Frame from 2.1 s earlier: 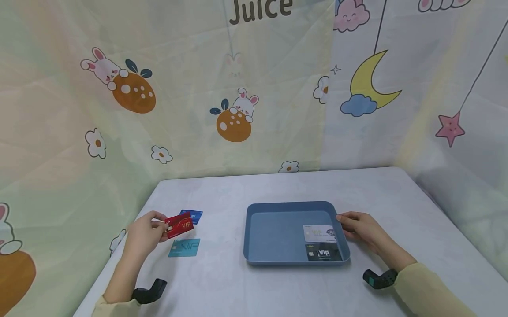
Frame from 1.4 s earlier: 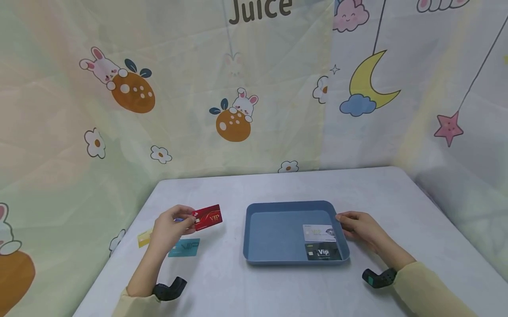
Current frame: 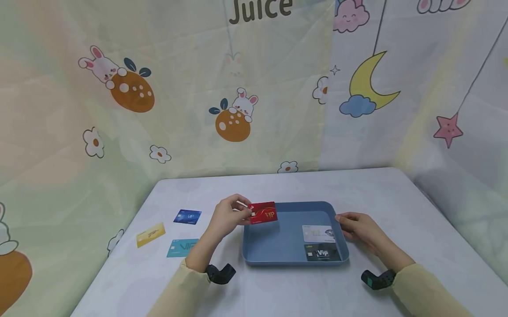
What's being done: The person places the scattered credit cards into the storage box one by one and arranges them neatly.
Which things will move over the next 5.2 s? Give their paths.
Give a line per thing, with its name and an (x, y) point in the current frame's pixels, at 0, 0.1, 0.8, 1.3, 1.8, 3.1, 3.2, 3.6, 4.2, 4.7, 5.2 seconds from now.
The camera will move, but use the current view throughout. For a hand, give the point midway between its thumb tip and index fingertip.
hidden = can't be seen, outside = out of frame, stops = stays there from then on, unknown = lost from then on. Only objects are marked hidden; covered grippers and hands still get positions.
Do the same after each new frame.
red VIP card: (263, 213) (266, 213) (282, 211) (290, 212) (297, 213) (312, 215) (312, 216) stops
left hand: (252, 209) (256, 209) (275, 207) (285, 209) (288, 209) (299, 213) (300, 212) (302, 212) (314, 241) (317, 238) (318, 243)

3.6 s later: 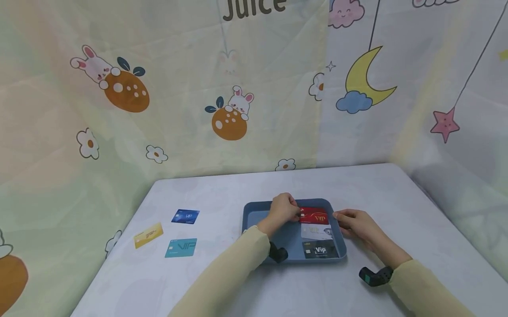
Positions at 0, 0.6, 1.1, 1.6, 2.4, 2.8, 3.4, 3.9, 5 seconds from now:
left hand: (300, 210) (312, 238) (315, 235) (316, 240) (318, 242) (319, 247) (315, 237) (276, 220) (227, 222)

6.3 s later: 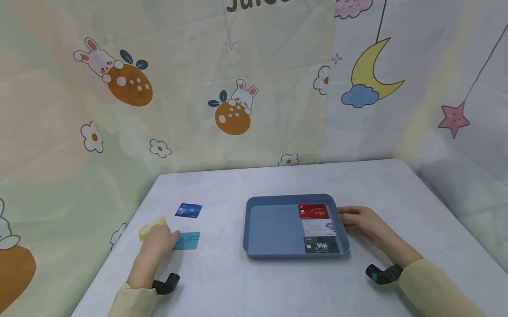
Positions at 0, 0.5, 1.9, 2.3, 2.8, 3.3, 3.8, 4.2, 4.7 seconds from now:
teal VIP card: (186, 241) (184, 241) (187, 239) (189, 236) (201, 223) (209, 217) (222, 214) (233, 215) (242, 215)
left hand: (171, 236) (178, 241) (176, 231) (182, 226) (190, 219) (198, 214) (210, 212) (221, 212) (233, 211)

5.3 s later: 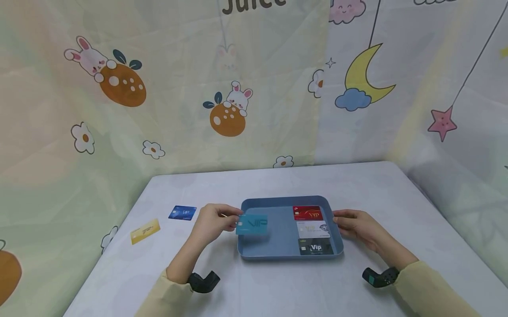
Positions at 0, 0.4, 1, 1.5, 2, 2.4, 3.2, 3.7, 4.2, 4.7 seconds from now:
teal VIP card: (252, 225) (257, 228) (270, 234) (277, 239) (282, 245) stops
left hand: (240, 217) (246, 220) (260, 226) (267, 231) (270, 237) (269, 241) (276, 240) (270, 237) (263, 233) (254, 230)

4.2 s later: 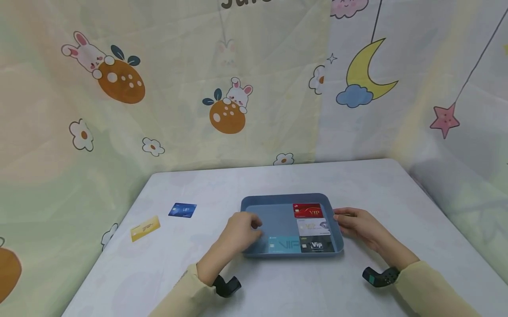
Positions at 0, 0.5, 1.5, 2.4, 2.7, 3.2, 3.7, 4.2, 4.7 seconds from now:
left hand: (263, 231) (254, 228) (217, 220) (192, 226) (182, 226) (169, 227) (153, 225) (138, 229) (136, 234)

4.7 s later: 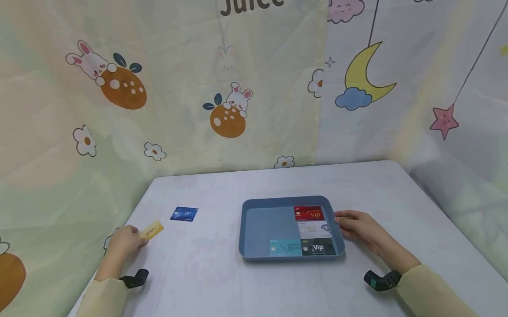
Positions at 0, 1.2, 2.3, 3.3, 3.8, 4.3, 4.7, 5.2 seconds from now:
gold VIP card: (150, 232) (150, 227) (159, 215) (173, 206) (192, 198) (201, 197) (212, 201) (225, 201)
left hand: (138, 238) (135, 227) (141, 215) (158, 206) (175, 197) (186, 195) (198, 196) (214, 196)

